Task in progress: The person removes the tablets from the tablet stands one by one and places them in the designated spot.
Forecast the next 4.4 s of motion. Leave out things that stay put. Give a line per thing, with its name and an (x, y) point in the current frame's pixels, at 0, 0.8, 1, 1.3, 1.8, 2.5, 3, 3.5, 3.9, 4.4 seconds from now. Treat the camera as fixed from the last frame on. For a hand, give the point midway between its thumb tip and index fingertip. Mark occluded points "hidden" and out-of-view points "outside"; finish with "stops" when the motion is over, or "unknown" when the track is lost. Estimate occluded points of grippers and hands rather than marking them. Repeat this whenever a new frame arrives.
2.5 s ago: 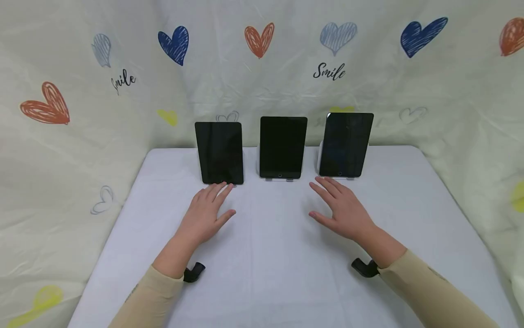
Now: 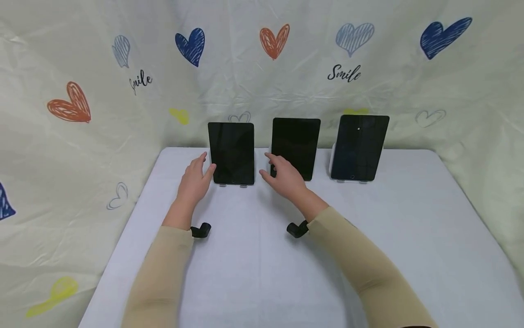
black tablet: (232, 154) (232, 154) (232, 154) (231, 155) (230, 157) (231, 161) (232, 170) (229, 189) (227, 207) (228, 222)
left hand: (216, 158) (219, 151) (218, 151) (216, 154) (215, 155) (214, 158) (215, 164) (211, 181) (210, 197) (212, 213)
right hand: (269, 163) (259, 151) (259, 150) (260, 152) (259, 152) (262, 154) (262, 161) (260, 177) (256, 194) (257, 211)

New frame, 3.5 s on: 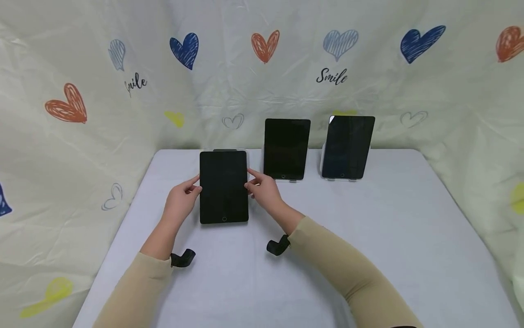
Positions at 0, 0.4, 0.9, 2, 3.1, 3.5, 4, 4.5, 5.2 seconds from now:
black tablet: (224, 187) (221, 204) (222, 219) stops
left hand: (206, 180) (204, 197) (207, 212) (205, 213) (234, 186) (249, 175) (261, 167) (269, 155) (272, 146)
right hand: (253, 176) (250, 193) (250, 209) (250, 211) (285, 190) (306, 174) (319, 163) (316, 154) (313, 145)

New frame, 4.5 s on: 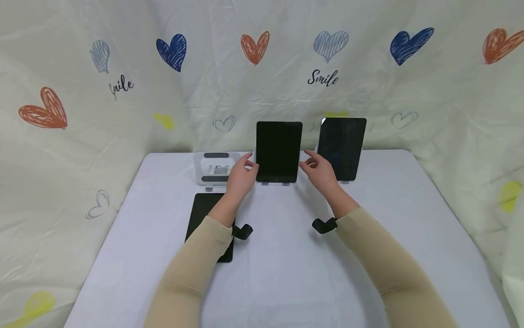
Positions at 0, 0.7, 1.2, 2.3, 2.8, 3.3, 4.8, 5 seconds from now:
black tablet: (278, 152) (279, 152) (279, 153) (279, 154) (280, 160) (280, 176) (281, 221) (281, 223)
left hand: (261, 157) (264, 148) (263, 150) (263, 149) (263, 153) (264, 169) (265, 217) (265, 224)
right hand: (309, 156) (305, 147) (306, 149) (308, 150) (308, 154) (309, 169) (307, 212) (307, 214)

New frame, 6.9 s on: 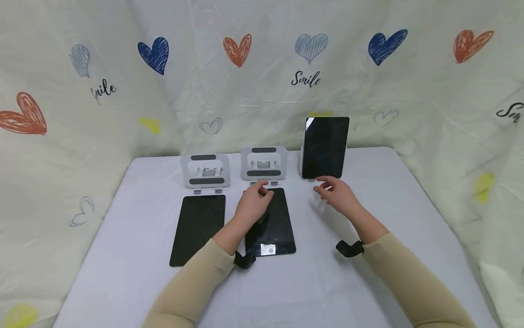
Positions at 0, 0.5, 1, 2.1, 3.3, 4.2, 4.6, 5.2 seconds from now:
black tablet: (325, 148) (325, 148) (325, 148) (325, 149) (329, 151) (326, 156) (328, 166) (329, 183)
left hand: (277, 187) (292, 175) (305, 164) (314, 147) (314, 149) (311, 154) (312, 162) (314, 180)
right hand: (323, 185) (339, 170) (350, 154) (352, 144) (357, 147) (356, 151) (357, 159) (358, 176)

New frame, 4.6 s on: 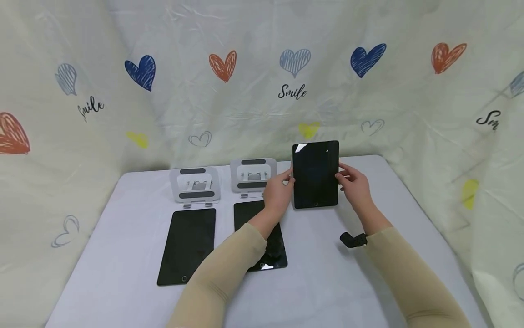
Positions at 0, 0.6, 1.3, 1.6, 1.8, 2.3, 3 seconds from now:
black tablet: (316, 175) (317, 193) (323, 208) (325, 215) (325, 219) (328, 225) (327, 226)
left hand: (301, 172) (303, 189) (308, 206) (309, 213) (308, 217) (310, 225) (311, 226)
right hand: (345, 168) (347, 185) (351, 201) (352, 208) (352, 212) (354, 219) (353, 220)

